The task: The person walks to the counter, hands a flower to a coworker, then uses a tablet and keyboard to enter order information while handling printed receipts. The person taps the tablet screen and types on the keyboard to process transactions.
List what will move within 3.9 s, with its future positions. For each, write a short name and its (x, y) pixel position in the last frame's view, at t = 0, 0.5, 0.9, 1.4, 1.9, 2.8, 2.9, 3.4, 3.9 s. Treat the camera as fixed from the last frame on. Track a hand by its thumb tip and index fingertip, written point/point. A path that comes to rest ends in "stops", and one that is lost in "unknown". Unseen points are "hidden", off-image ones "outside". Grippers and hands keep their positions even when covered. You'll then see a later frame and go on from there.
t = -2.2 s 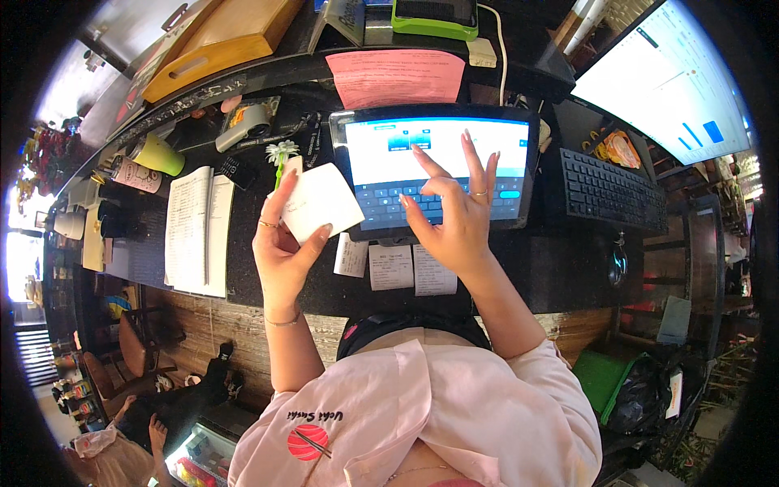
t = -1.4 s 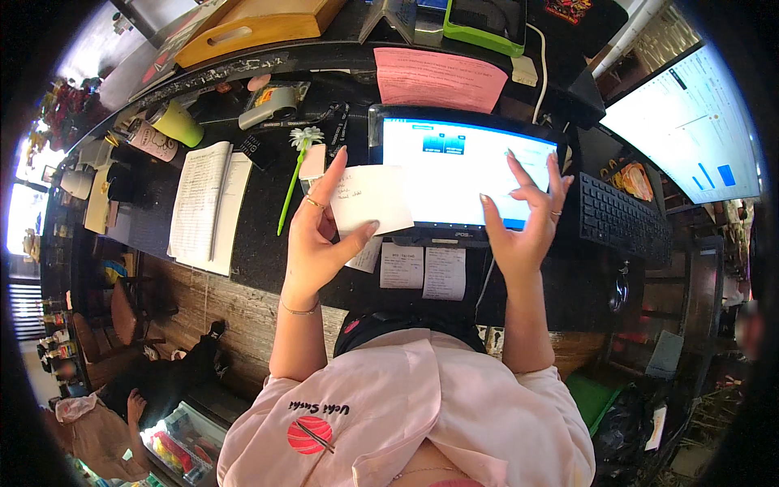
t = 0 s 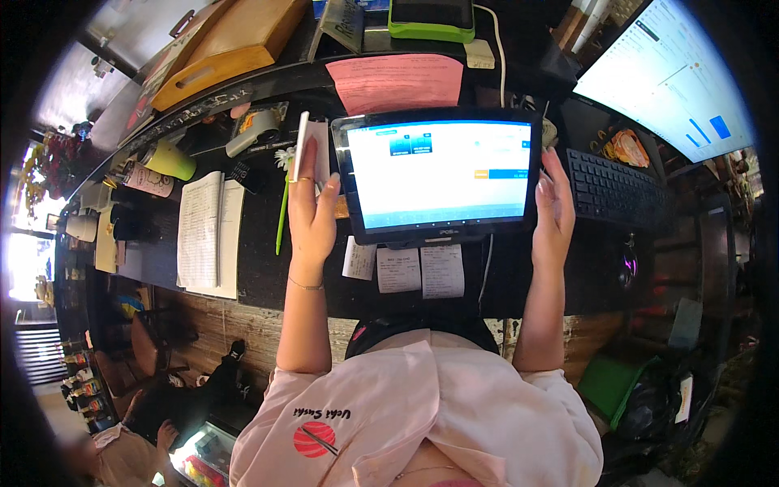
white handwritten order slip: (312, 144) (323, 158) (322, 161) (324, 162) (325, 164) (277, 205) (283, 203) (293, 209) (314, 216)
left hand: (333, 181)/(311, 142) (383, 215)/(338, 160) (396, 207)/(336, 158) (379, 222)/(340, 160) (370, 212)/(338, 161) (307, 226)/(255, 193) (312, 227)/(261, 191) (300, 226)/(277, 190) (325, 243)/(279, 187)
right hand: (538, 182)/(550, 153) (516, 189)/(536, 151) (508, 190)/(538, 150) (498, 196)/(540, 151) (480, 194)/(541, 150) (460, 188)/(462, 157) (449, 193)/(455, 180) (428, 200)/(444, 201) (434, 191)/(451, 191)

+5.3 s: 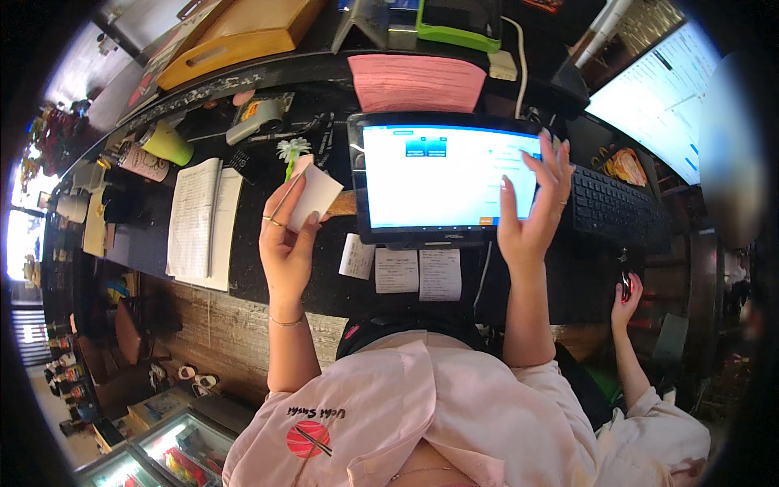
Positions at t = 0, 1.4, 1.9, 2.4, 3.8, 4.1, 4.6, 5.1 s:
white handwritten order slip: (312, 196) (296, 203) (283, 182) (311, 176) (327, 225) (301, 238) (288, 229) (510, 298)
left hand: (315, 216)/(296, 176) (312, 225)/(280, 182) (298, 202)/(266, 162) (324, 199)/(297, 151) (349, 246)/(305, 206) (324, 258)/(279, 223) (310, 252)/(269, 214) (505, 307)/(524, 264)
right hand: (503, 178)/(521, 157) (495, 194)/(526, 162) (493, 178)/(526, 151) (488, 176)/(521, 145) (563, 206)/(571, 174) (553, 205)/(567, 170) (534, 210)/(552, 177) (603, 230)/(606, 220)

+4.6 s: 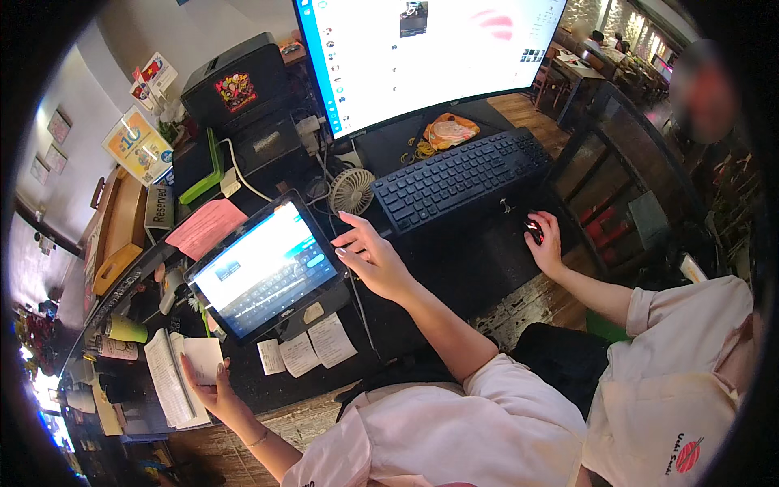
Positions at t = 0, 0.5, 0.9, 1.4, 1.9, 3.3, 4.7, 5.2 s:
white handwritten order slip: (202, 359) (401, 325) (412, 281) (412, 281) (412, 281) (412, 281) (326, 334) (276, 380)
left hand: (220, 368)/(185, 354) (400, 335)/(391, 291) (424, 237)/(407, 204) (439, 230)/(430, 199) (445, 221)/(431, 193) (425, 226)/(411, 203) (334, 357)/(334, 330) (281, 385)/(266, 362)
right hand: (341, 251)/(344, 213) (442, 210)/(436, 199) (445, 211)/(439, 193) (465, 216)/(463, 203) (461, 201)/(460, 184) (475, 182)/(484, 152) (342, 330)/(348, 317) (278, 363)/(260, 325)

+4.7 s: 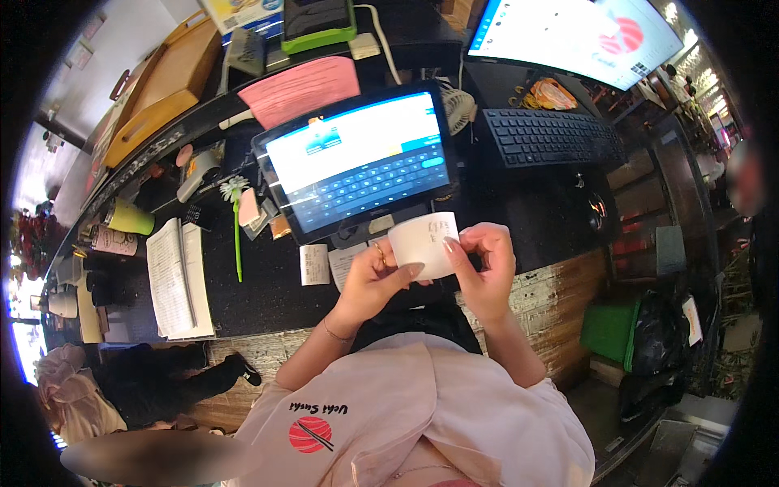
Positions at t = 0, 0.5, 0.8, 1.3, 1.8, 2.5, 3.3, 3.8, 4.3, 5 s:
white handwritten order slip: (425, 246) (348, 291) (319, 252) (300, 220) (297, 224) (257, 216) (276, 216) (282, 219) (277, 202) (208, 225)
left hand: (420, 274)/(424, 245) (341, 299)/(337, 268) (313, 267)/(291, 224) (301, 241)/(261, 200) (303, 244)/(264, 203) (257, 232)/(240, 203) (293, 224)/(279, 199) (312, 226)/(285, 196) (318, 208)/(273, 178) (221, 236)/(187, 222)
right hand: (448, 245)/(463, 232) (354, 271)/(346, 219) (373, 240)/(366, 208) (395, 218)/(386, 204) (347, 239)/(331, 196) (449, 152)/(458, 125) (429, 171)/(473, 123) (420, 177)/(473, 123) (420, 178)/(469, 127) (394, 177)/(410, 148)

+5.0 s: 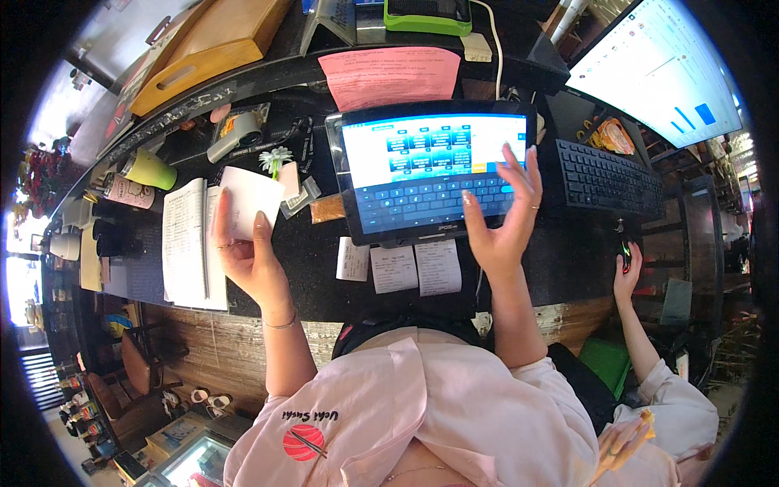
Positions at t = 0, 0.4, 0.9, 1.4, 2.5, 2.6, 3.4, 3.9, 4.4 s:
white handwritten order slip: (250, 202) (269, 202) (308, 205) (331, 211) (309, 200) (310, 195) (331, 203) (328, 202) (324, 201)
left hand: (262, 217)/(224, 195) (280, 215)/(231, 189) (314, 225)/(259, 174) (335, 235)/(286, 174) (301, 216)/(293, 182) (298, 213)/(295, 182) (369, 212)/(348, 176) (382, 207)/(355, 178) (379, 206)/(357, 178)
right hand: (470, 193)/(497, 171) (402, 202)/(416, 189) (425, 196)/(444, 193) (428, 204)/(442, 197) (527, 171)/(543, 143) (521, 177)/(532, 147) (501, 193)/(523, 163) (445, 231)/(459, 231) (441, 245)/(460, 247)

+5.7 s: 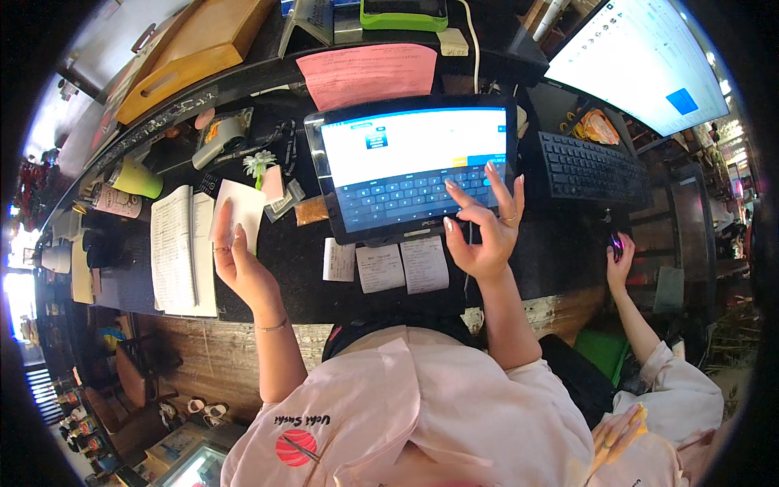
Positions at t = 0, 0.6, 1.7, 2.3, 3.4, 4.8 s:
white handwritten order slip: (240, 215) (230, 230) (233, 240) (244, 239) (257, 259) (440, 267)
left hand: (238, 230)/(224, 204) (244, 238)/(210, 220) (241, 252)/(211, 230) (250, 251)/(222, 225) (258, 270)/(238, 242) (432, 278)/(435, 259)
right hand: (452, 214)/(464, 220) (408, 215)/(420, 215) (411, 186)/(427, 162) (466, 201)/(524, 164) (497, 237)/(524, 215) (589, 212)/(595, 202)

